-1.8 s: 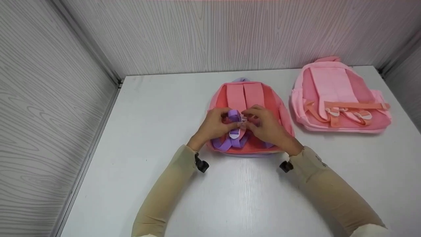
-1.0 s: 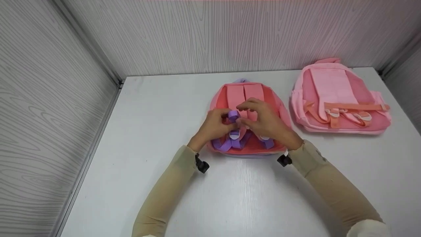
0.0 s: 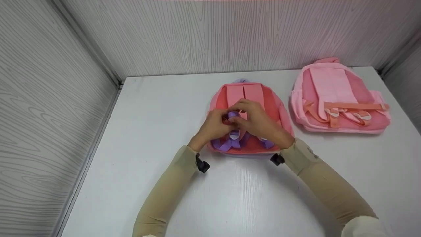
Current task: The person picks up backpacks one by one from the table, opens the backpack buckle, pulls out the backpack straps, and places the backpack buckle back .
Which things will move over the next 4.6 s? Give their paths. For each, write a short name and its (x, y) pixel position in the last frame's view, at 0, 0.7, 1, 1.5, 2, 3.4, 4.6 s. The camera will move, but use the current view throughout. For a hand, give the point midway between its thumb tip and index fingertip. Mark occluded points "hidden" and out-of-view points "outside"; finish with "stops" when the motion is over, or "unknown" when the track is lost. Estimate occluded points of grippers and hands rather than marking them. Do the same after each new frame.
right hand: (226, 113) (228, 112) (230, 112) (232, 110) (240, 110) (265, 109) (279, 110)

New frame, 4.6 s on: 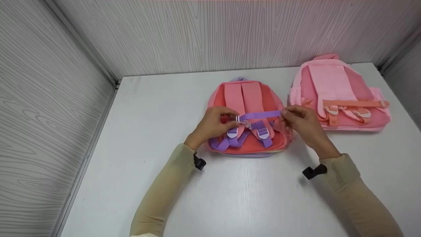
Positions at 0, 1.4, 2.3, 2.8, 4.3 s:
left hand: (236, 117) (244, 117) (248, 116) (253, 115) (263, 114)

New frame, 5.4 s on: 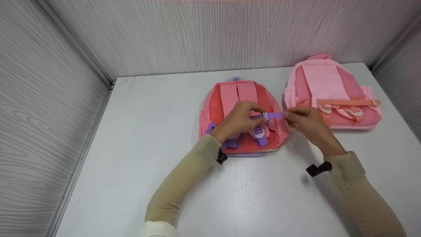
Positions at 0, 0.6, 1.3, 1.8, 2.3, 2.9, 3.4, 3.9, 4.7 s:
left hand: (264, 114) (269, 114) (275, 114) (277, 114) (279, 114) (280, 117) (279, 118) (273, 118) (227, 110)
right hand: (280, 109) (281, 110) (282, 110) (282, 110) (281, 111) (281, 112) (282, 112) (285, 111) (286, 117)

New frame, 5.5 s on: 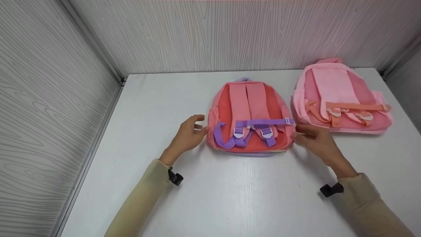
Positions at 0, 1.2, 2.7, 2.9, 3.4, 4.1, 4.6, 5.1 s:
coral backpack with purple straps: (251, 118) (239, 118) (211, 114) (207, 113) (195, 112) (183, 108) (174, 106) hidden
left hand: (204, 120) (198, 132) (172, 129) (167, 128) (154, 126) (141, 122) (131, 119) unknown
right hand: (291, 126) (272, 128) (246, 124) (241, 123) (227, 121) (213, 118) (203, 115) unknown

